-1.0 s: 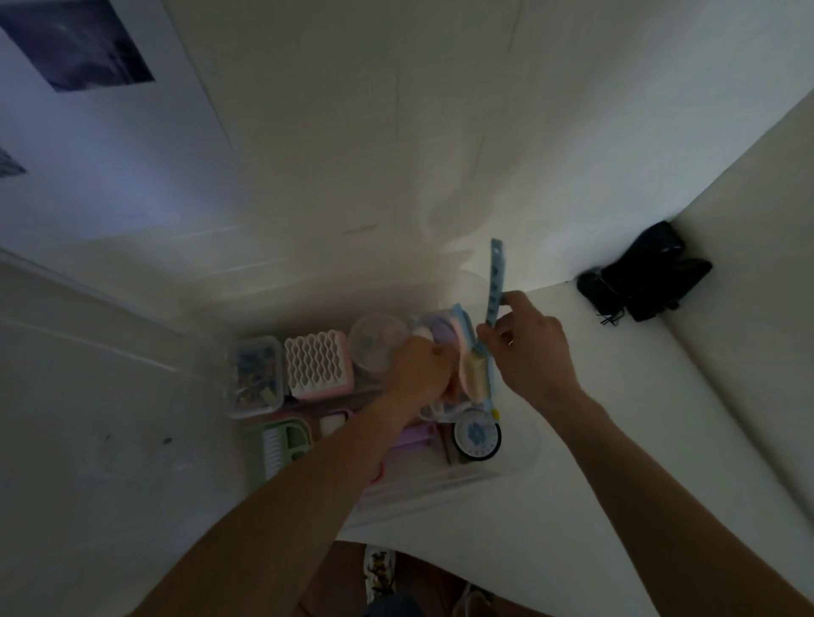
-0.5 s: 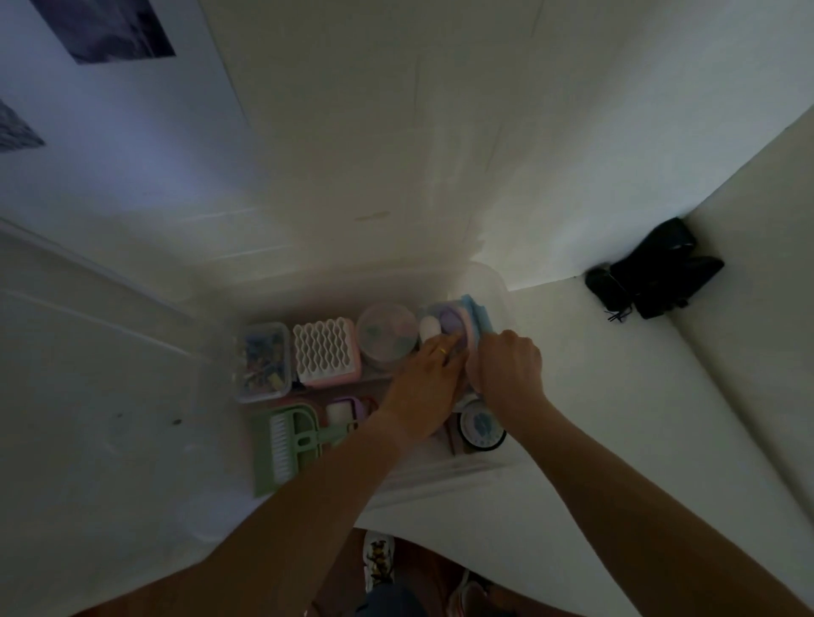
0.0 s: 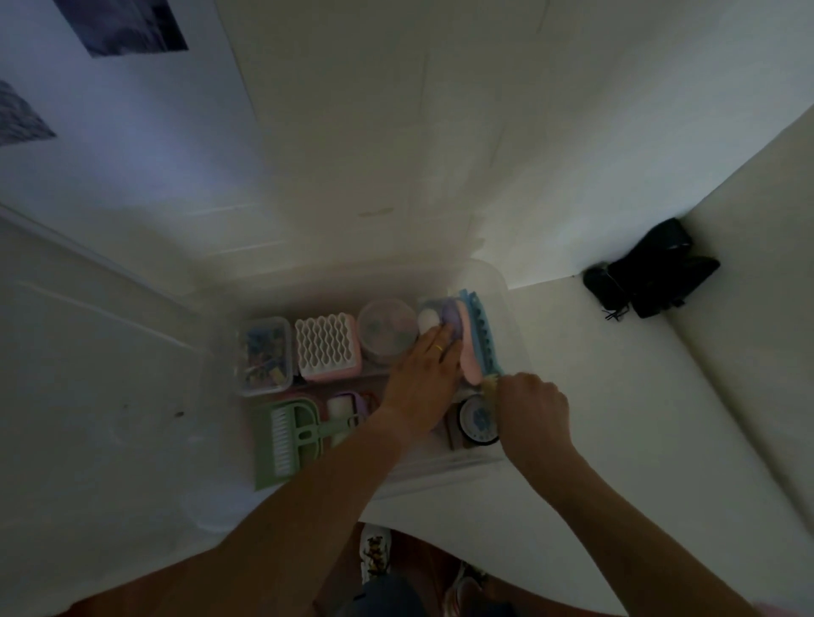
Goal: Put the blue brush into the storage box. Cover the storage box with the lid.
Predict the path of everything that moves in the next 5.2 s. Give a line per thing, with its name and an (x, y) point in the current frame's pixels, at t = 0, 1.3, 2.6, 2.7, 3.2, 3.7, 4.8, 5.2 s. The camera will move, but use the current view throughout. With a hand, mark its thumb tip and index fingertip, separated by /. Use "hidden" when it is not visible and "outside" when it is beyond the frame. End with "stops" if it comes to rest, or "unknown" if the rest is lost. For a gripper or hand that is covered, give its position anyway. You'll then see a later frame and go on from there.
blue long-handled brush: (487, 356) (564, 388) (564, 388) (564, 388) (564, 388) (564, 388) hidden hidden
translucent lid with gray handle: (114, 410) (114, 410) (123, 448) (175, 434) (454, 432) (530, 441) (565, 408) (548, 412)
clear plastic storage box: (369, 382) (385, 389) (452, 405) (462, 409) (564, 438) outside stops
left hand: (449, 382)/(452, 347) (237, 431)/(215, 388) (17, 430)/outside (72, 444)/(40, 349) (540, 387)/(535, 311) (744, 480)/(701, 408) (409, 360)/(393, 357) (399, 376)/(379, 368)
right hand: (501, 398)/(504, 394) (510, 365)/(521, 319) (594, 394)/(602, 343) (602, 395)/(611, 345) (680, 426)/(701, 375) (672, 370)/(652, 377) (708, 385)/(712, 366) (701, 390)/(706, 362)

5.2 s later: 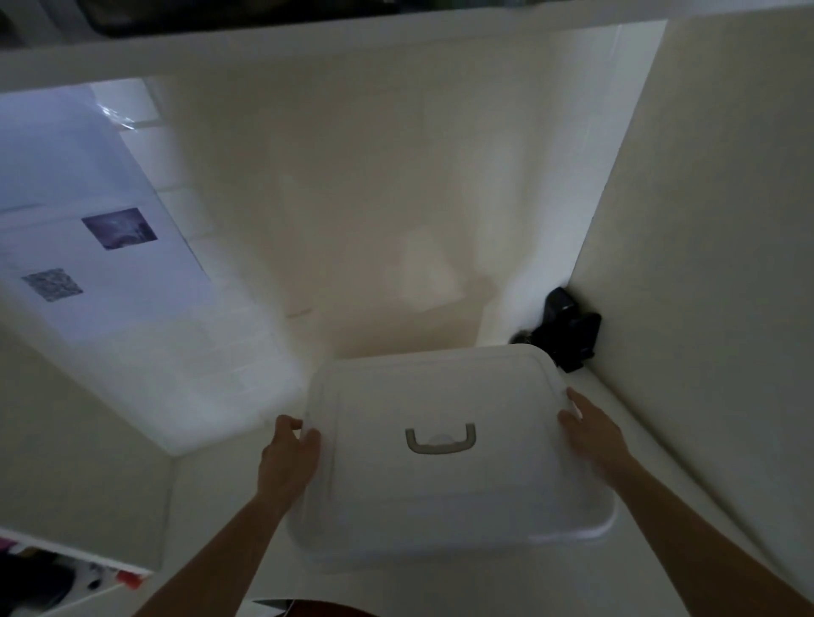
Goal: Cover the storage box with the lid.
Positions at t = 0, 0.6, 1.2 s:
translucent lid with gray handle: (443, 448) (448, 460) (448, 466)
left hand: (315, 430)/(302, 428) (318, 432)/(310, 431) (407, 467)/(395, 416)
right hand: (563, 412)/(571, 389) (574, 434)/(585, 409) (488, 473)/(504, 431)

